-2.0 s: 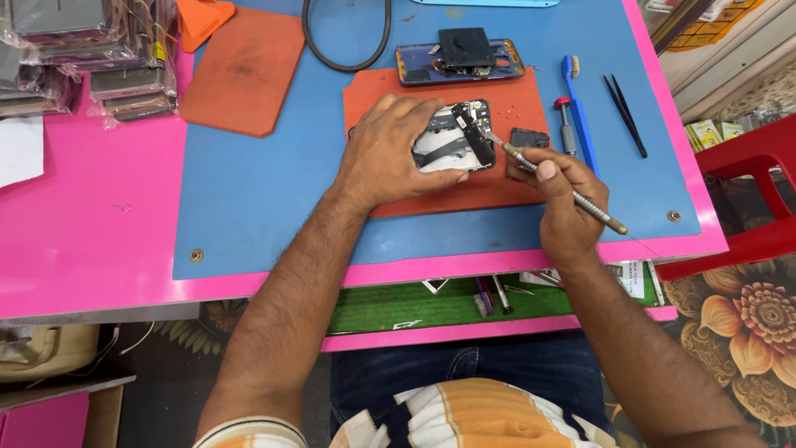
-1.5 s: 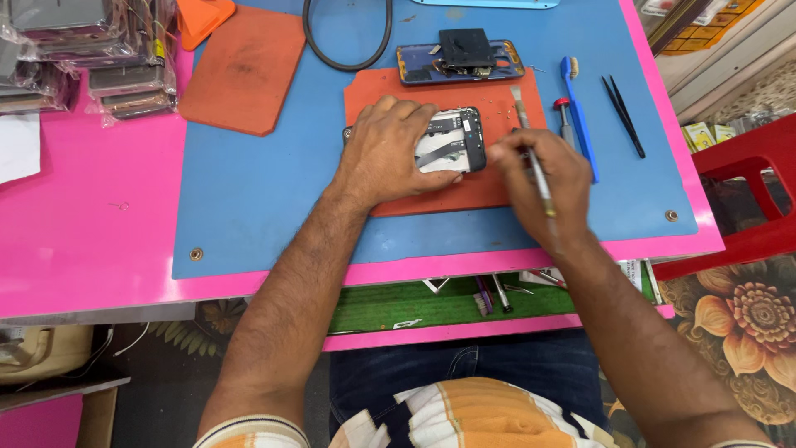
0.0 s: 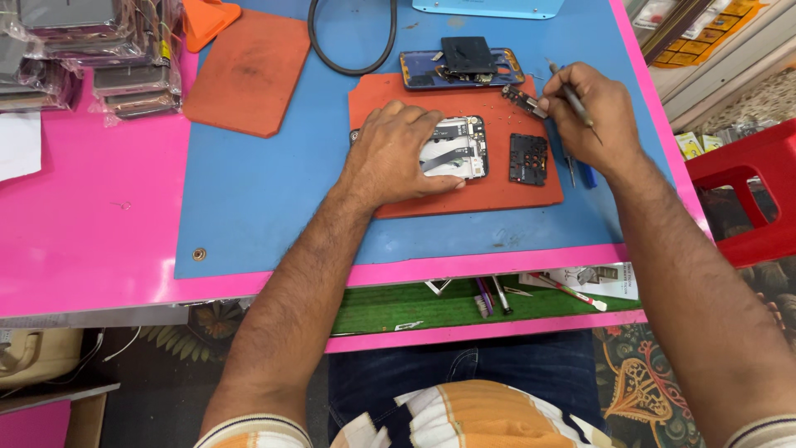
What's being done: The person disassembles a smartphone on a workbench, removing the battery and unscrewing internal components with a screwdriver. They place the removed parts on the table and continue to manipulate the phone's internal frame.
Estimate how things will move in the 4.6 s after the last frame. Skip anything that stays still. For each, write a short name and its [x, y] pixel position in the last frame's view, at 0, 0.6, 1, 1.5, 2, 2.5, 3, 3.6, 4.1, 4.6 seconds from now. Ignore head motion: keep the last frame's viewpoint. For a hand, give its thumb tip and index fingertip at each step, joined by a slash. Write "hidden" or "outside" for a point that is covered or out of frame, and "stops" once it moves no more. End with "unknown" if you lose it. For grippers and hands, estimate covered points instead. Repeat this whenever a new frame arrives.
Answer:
metal pry tool: [576, 103] [551, 78] [457, 79] [501, 50] [605, 65] [598, 67] stops
narrow black speaker module: [525, 102] [497, 83] [420, 95] [411, 101] stops
black phone battery: [468, 55] [468, 55] [468, 55] [468, 55] [468, 55] [469, 46] [471, 46] [458, 33] [379, 37] [347, 101]
left hand: [456, 186]/[438, 117] [454, 187]/[437, 118] [450, 195]/[437, 129] [453, 192]/[440, 139] [446, 115]/[424, 87] [485, 54]/[438, 43] [475, 54]/[446, 43] [446, 21]/[436, 34] [354, 31]/[346, 47] [334, 97]/[317, 106]
right hand: [548, 98]/[551, 94] [516, 76]/[525, 67] [443, 83]/[439, 73] [463, 50]/[481, 41] [580, 39]/[593, 44] [573, 38]/[587, 45] [574, 40]/[587, 48] [575, 41]/[585, 50] [576, 42]/[587, 51] [572, 45]/[580, 53]

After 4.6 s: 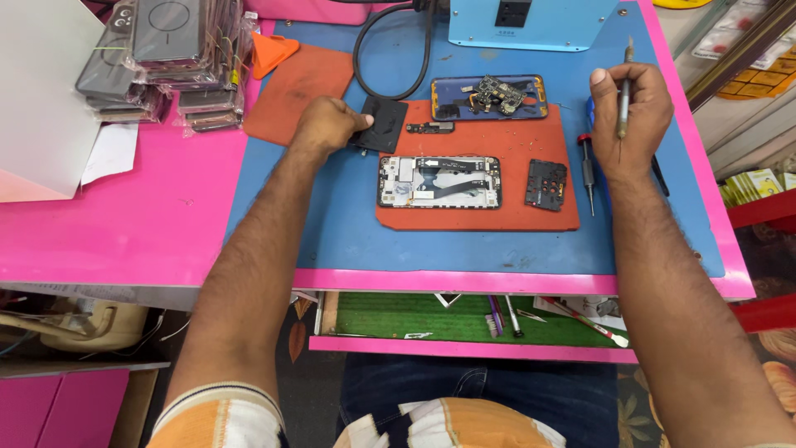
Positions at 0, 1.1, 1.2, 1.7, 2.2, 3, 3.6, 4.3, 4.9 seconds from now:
metal pry tool: [623, 100] [644, 101] [645, 102] [641, 99] [623, 101] [508, 177] [588, 147] [604, 166] [603, 156]
phone motherboard: [496, 95] [504, 97] [505, 97] [436, 46] [433, 78] [427, 132] [427, 132] [427, 132] [438, 132]
left hand: [371, 121]/[355, 128] [521, 97]/[489, 85] [514, 82]/[486, 81] [424, 27]/[413, 42] [444, 156]/[434, 147] [452, 224]/[443, 157] [443, 226]/[439, 157] [455, 229]/[439, 152] [445, 156]/[442, 143]
right hand: [600, 75]/[611, 82] [596, 75]/[609, 84] [596, 76]/[609, 85] [597, 75]/[610, 84] [593, 77]/[603, 86] [471, 218]/[484, 176] [566, 130]/[564, 116] [627, 153]/[602, 146] [620, 145]/[607, 136]

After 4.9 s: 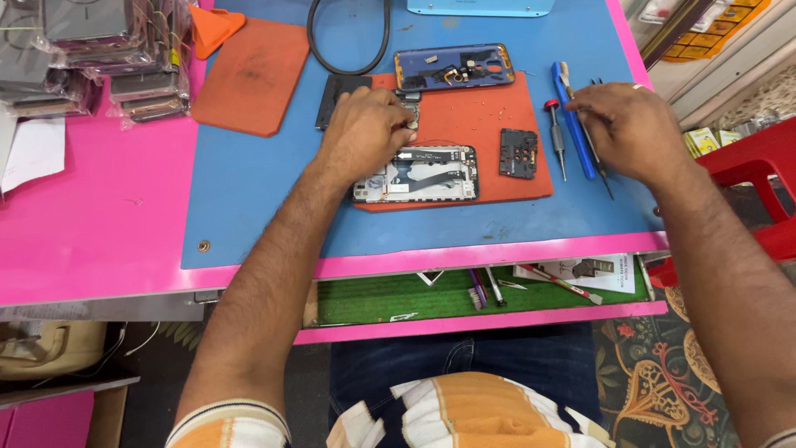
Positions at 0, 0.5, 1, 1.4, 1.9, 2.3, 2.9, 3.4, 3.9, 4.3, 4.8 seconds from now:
opened smartphone frame: [414, 174] [414, 175] [412, 144] [408, 145] [410, 147] [409, 149] stops
phone motherboard: [404, 109] [384, 96] stops
black flex ribbon cable: [428, 156] [428, 156] [428, 156] [428, 156] [428, 156] [419, 131] stops
left hand: [413, 135]/[409, 121] [436, 185]/[426, 137] [433, 173]/[428, 115] [439, 174]/[426, 118] [426, 160]/[426, 121] [411, 140]/[412, 119] [397, 138]/[396, 117] stops
right hand: [584, 114]/[572, 105] [467, 207]/[461, 142] [460, 172]/[458, 115] [468, 129]/[467, 117] [462, 132]/[462, 125] [458, 133]/[461, 128] [461, 136]/[460, 129] [461, 138]/[459, 129] [458, 135]/[464, 129] [467, 130]/[464, 122] [457, 140]/[458, 132]

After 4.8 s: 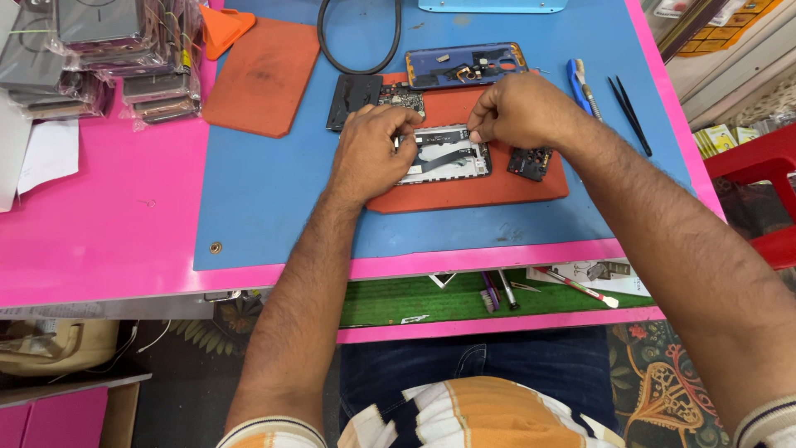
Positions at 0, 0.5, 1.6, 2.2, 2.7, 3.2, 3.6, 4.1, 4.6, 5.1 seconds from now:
opened smartphone frame: [428, 156] [427, 156] [437, 152] [437, 152] [437, 152] [437, 152] [437, 152] [439, 148] [433, 137] [434, 132]
black flex ribbon cable: [438, 137] [437, 137] [404, 106] [429, 101] [437, 106] [445, 107] [445, 107] [445, 107] hidden hidden
left hand: [409, 140]/[416, 123] [406, 141]/[415, 123] [370, 106]/[380, 98] [396, 94]/[403, 88] [399, 101]/[406, 91] [399, 82]/[397, 78] [415, 99]/[410, 91] [469, 186]/[465, 113] [469, 171]/[473, 100] [468, 169]/[477, 95]
right hand: [475, 141]/[476, 132] [477, 140]/[475, 132] [500, 136]/[508, 130] [549, 106]/[556, 102] [565, 99]/[577, 96] [637, 302]/[629, 305] [574, 348]/[603, 311] [546, 262]/[535, 239] [561, 110]/[564, 96] [632, 110]/[640, 98]

